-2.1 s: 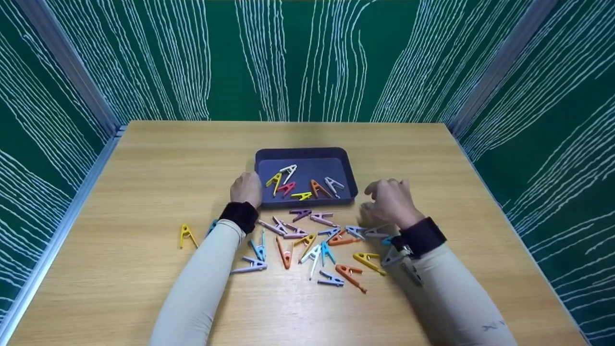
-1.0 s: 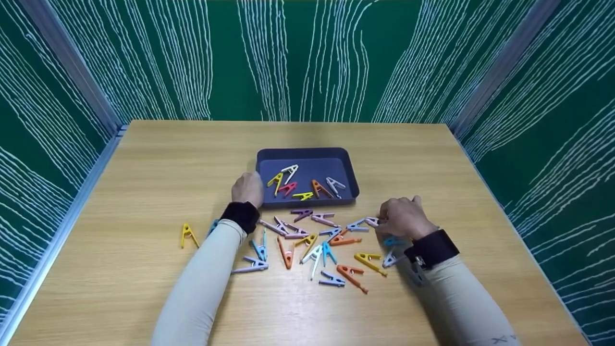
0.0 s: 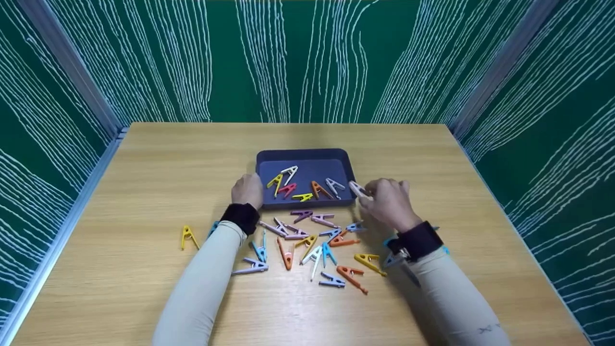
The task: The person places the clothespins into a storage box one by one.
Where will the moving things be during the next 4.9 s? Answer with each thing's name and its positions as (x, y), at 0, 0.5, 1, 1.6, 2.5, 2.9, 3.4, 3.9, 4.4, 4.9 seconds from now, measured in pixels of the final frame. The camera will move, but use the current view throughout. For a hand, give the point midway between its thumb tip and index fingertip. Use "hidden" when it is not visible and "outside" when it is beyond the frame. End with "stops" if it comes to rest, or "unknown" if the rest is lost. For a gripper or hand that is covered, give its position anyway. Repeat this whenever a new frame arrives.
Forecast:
pale lavender clothespin: (358, 190) (331, 178) (323, 183) stops
dark teal clothespin: (435, 228) (435, 228) (435, 228) (435, 228) (435, 228) (419, 234) (416, 232) (393, 213) (359, 191) (335, 179)
right hand: (373, 195) (347, 182) (345, 177) (362, 188) (426, 219) (442, 227) (441, 228) (411, 215) (374, 196) (350, 182)

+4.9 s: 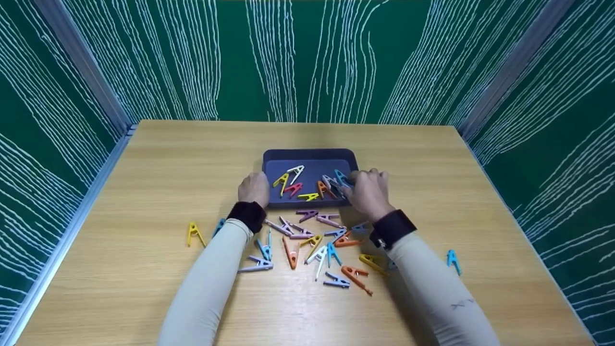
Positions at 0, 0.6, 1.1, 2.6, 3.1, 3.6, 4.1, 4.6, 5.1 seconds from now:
pale blue clothespin: (360, 228) (360, 228) (360, 228) (360, 228) (360, 228) (360, 226) (353, 216) (342, 192) (331, 176)
right hand: (357, 182) (347, 175) (351, 175) (380, 223) (382, 225) (384, 224) (376, 217) (362, 194) (350, 179)

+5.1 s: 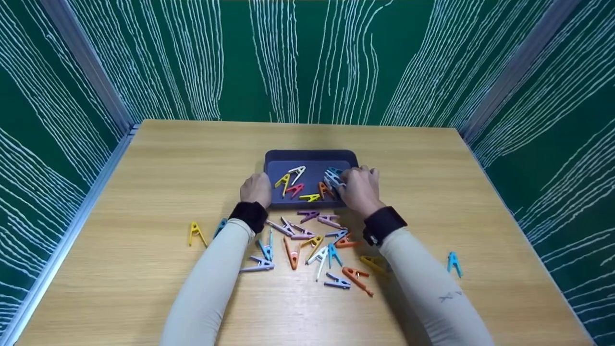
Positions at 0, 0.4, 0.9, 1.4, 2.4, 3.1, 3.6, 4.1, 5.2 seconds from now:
bright turquoise clothespin: hidden hidden hidden hidden (397, 244) (396, 243) (379, 216) (359, 187) (351, 177)
right hand: (351, 180) (345, 176) (352, 179) (365, 192) (416, 235) (417, 239) (402, 218) (377, 192) (371, 174)

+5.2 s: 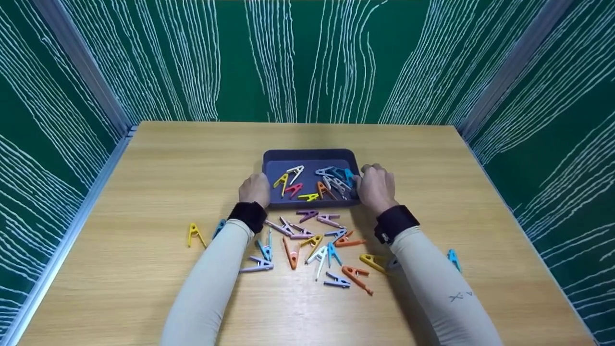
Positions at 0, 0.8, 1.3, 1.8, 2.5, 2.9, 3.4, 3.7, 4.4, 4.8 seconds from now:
medium blue clothespin: (220, 226) (220, 226) hidden hidden (225, 227) (237, 214) (272, 182) (288, 177) (306, 192) (306, 192)
left hand: (276, 182) (276, 182) (275, 186) (252, 195) (234, 233) (243, 220) (280, 189) (296, 182) (305, 181) (285, 186)

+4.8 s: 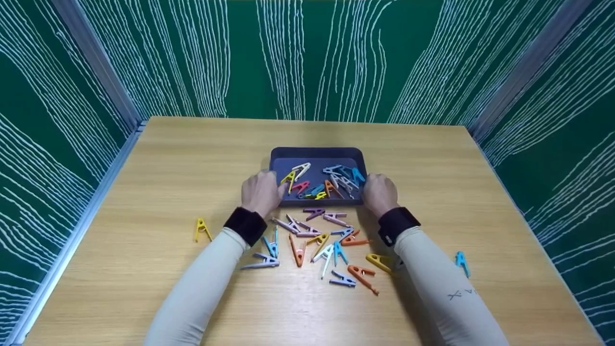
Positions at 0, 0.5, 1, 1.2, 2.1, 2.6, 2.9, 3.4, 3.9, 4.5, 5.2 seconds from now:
golden yellow clothespin: (202, 229) (202, 229) hidden hidden (222, 211) (254, 188) (275, 178) (293, 173) (295, 182) stops
left hand: (293, 184) (259, 202) (222, 229) (222, 234) (232, 220) (263, 197) (281, 187) (299, 178) (302, 175) (285, 181) (284, 179)

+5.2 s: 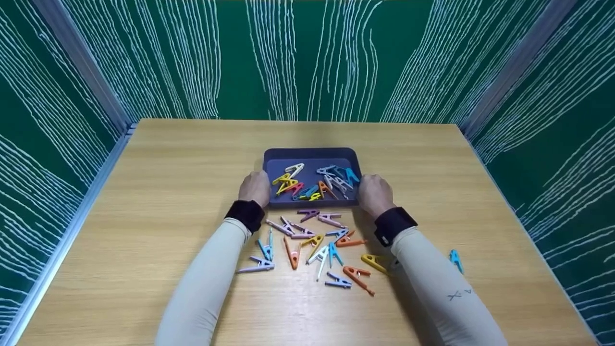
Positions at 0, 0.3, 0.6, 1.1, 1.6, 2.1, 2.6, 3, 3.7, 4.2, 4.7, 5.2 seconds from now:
bright turquoise clothespin: (455, 259) (455, 259) (455, 259) (455, 259) (455, 259) (449, 254) (422, 230) (391, 202) (354, 177) (352, 182) stops
right hand: (375, 185) (381, 186) (401, 197) (442, 228) (462, 259) (465, 263) (439, 235) (409, 209) (371, 181) (371, 185) (384, 197) (405, 233)

